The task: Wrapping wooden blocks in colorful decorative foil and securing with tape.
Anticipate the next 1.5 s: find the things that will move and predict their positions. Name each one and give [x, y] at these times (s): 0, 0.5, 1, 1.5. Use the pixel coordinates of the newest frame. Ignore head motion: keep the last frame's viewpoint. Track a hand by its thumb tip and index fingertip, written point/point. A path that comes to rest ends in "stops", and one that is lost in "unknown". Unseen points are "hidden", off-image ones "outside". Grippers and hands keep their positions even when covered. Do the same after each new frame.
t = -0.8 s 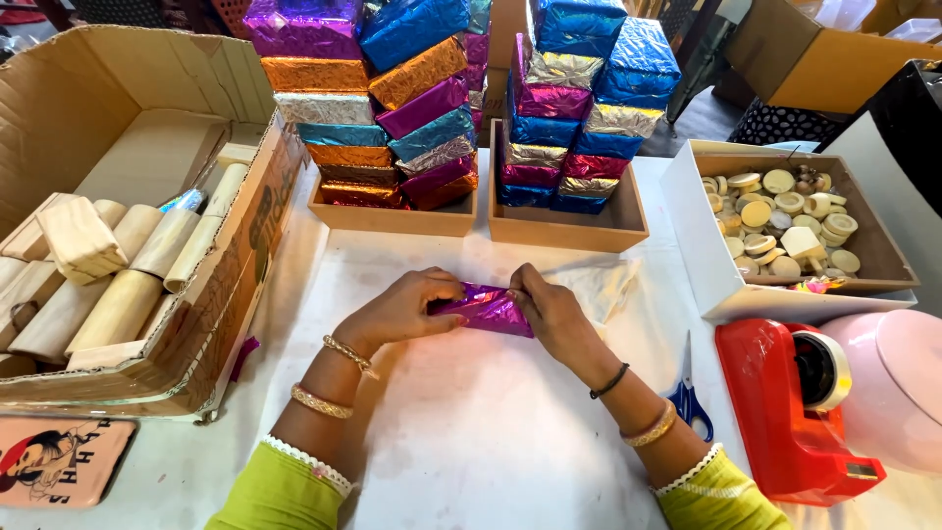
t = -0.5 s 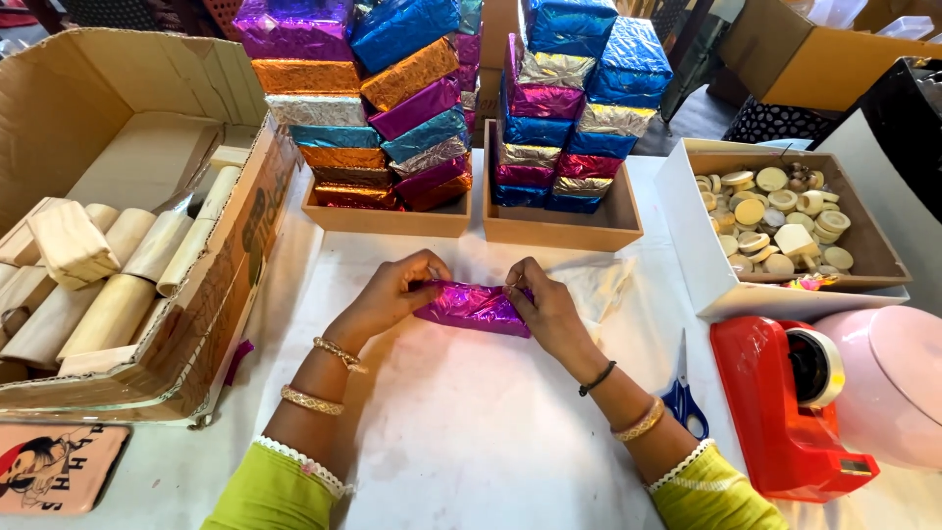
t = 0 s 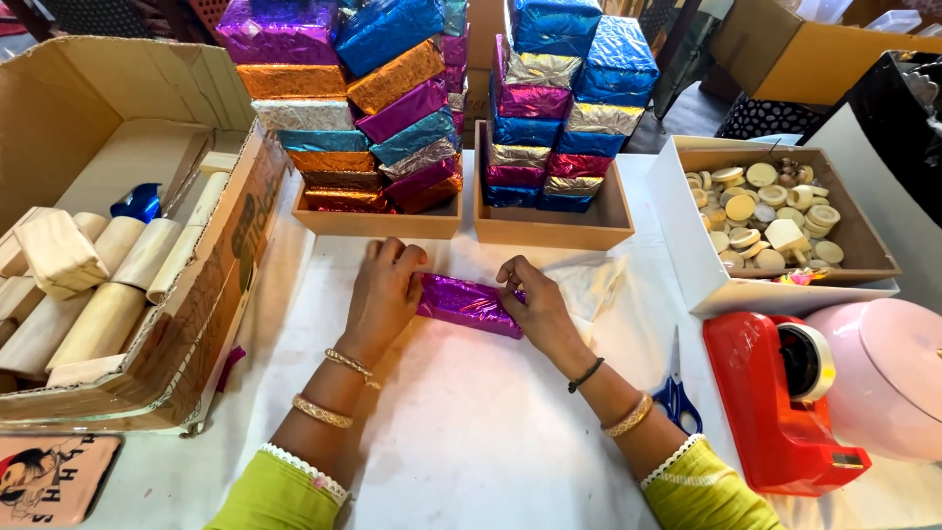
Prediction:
left hand: [420, 276]/[422, 261] [466, 325]/[475, 307] [463, 314]/[471, 284] [463, 317]/[467, 288]
right hand: [503, 293]/[508, 280] [504, 294]/[508, 281] [528, 275]/[534, 270] [515, 298]/[520, 284]

